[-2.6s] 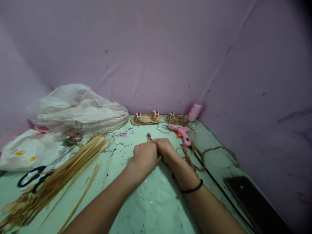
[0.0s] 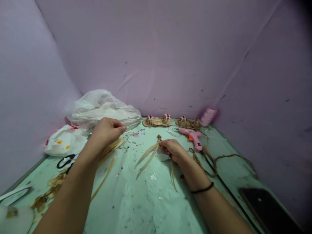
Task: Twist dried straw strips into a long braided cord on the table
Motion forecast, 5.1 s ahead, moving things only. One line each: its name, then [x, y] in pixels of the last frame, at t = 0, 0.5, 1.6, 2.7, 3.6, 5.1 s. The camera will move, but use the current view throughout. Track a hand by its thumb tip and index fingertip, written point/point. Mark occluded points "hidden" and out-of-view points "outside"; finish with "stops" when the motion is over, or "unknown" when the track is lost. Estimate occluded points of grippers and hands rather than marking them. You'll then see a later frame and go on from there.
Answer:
braided straw cord: [159, 142] [159, 142] [160, 142] [164, 147] [160, 141] [160, 140]
left hand: [129, 131]/[127, 132] [158, 143]/[160, 142] [159, 147]/[157, 146] [163, 148]/[162, 149] [160, 148]/[157, 146] [160, 147]/[158, 149]

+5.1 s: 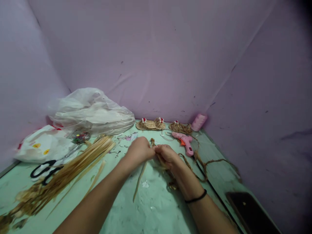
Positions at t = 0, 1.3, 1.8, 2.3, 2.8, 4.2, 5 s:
braided straw cord: [153, 144] [154, 150] [153, 151] [152, 151] [154, 147] stops
dried straw strip: [96, 179] [96, 179] [43, 227] [146, 176] [162, 172] [166, 163] hidden
right hand: [154, 153]/[154, 153] [170, 144]/[169, 146] [96, 172]/[100, 172] [153, 136]/[158, 136] [160, 151]/[156, 150] [155, 154]/[156, 153] unknown

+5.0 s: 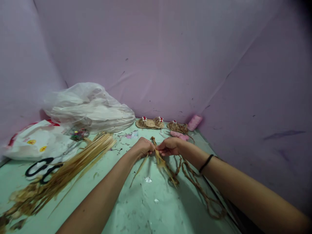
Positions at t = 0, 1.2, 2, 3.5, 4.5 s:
dried straw strip: hidden [151, 183] [137, 193] [140, 175] [144, 176]
left hand: [154, 150]/[155, 151] [153, 150]/[154, 152] [164, 157]/[162, 157] [154, 157]/[155, 154] [150, 164]/[143, 167]

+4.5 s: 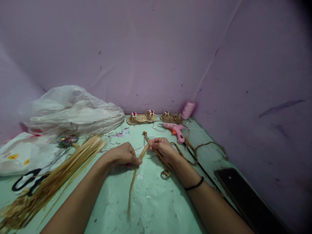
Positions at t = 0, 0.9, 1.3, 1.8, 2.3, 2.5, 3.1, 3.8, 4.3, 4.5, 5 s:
dried straw strip: [135, 174] [129, 177] [127, 180] [127, 180] [126, 181] [126, 174] [163, 181] [164, 182] [165, 185] [166, 185] [165, 182]
left hand: [139, 161]/[133, 165] [147, 147]/[148, 148] [144, 149]/[144, 150] [145, 147]/[146, 148] [145, 150]/[144, 154] [146, 149]/[143, 151] [150, 151]/[145, 150] [148, 148]/[146, 150] [147, 149]/[143, 150] [146, 146]/[142, 148] [144, 149]/[143, 149]
right hand: [151, 146]/[150, 145] [151, 150]/[150, 152] [145, 153]/[144, 155] [147, 148]/[147, 149] [149, 149]/[148, 150] [149, 149]/[148, 150] [151, 148]/[151, 148] [149, 147]/[149, 149] [152, 149]/[151, 151] [149, 148]/[149, 151] [150, 142]/[149, 144]

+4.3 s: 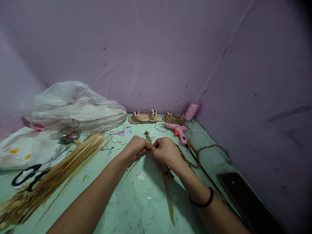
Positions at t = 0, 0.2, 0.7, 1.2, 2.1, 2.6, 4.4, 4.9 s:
braided straw cord: [149, 140] [148, 140] [148, 141] [147, 141] [147, 142] [147, 140] [151, 151] hidden
dried straw strip: [167, 187] [168, 187] [167, 183] [165, 185] [163, 185] [166, 183] [141, 186] hidden
left hand: [149, 149]/[145, 150] [149, 146]/[144, 148] [146, 149]/[145, 149] [143, 150]/[142, 153] [145, 144]/[146, 147] [148, 145]/[149, 145] [150, 152]/[149, 151] unknown
right hand: [154, 150]/[153, 152] [151, 148]/[151, 151] [152, 142]/[151, 145] [148, 149]/[149, 152] [148, 149]/[149, 150] [148, 149]/[149, 149] [119, 140]/[122, 141] [107, 144]/[104, 145]

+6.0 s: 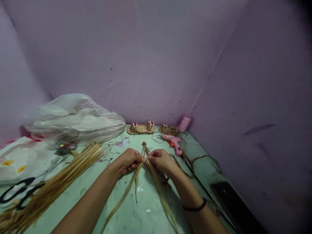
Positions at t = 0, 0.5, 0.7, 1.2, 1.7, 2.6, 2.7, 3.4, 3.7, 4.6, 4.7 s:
dried straw strip: [162, 194] [161, 195] [161, 197] [161, 202] [170, 204] [145, 189] [143, 187] [157, 186] [150, 197] [123, 193] [122, 195]
left hand: [144, 160]/[142, 161] [145, 160]/[143, 161] [145, 160]/[143, 161] [145, 160]/[143, 161] [145, 162]/[144, 163] [154, 172]/[153, 172] [146, 161]/[144, 165] [142, 164]/[143, 165] [143, 162]/[144, 163] [146, 160]/[144, 164] [148, 160]/[143, 165]
right hand: [148, 159]/[148, 160] [147, 159]/[148, 161] [146, 160]/[146, 162] [146, 161]/[144, 166] [146, 162]/[146, 162] [148, 164]/[146, 162] [147, 163]/[147, 163] [149, 163]/[146, 165] [147, 162]/[146, 161] stops

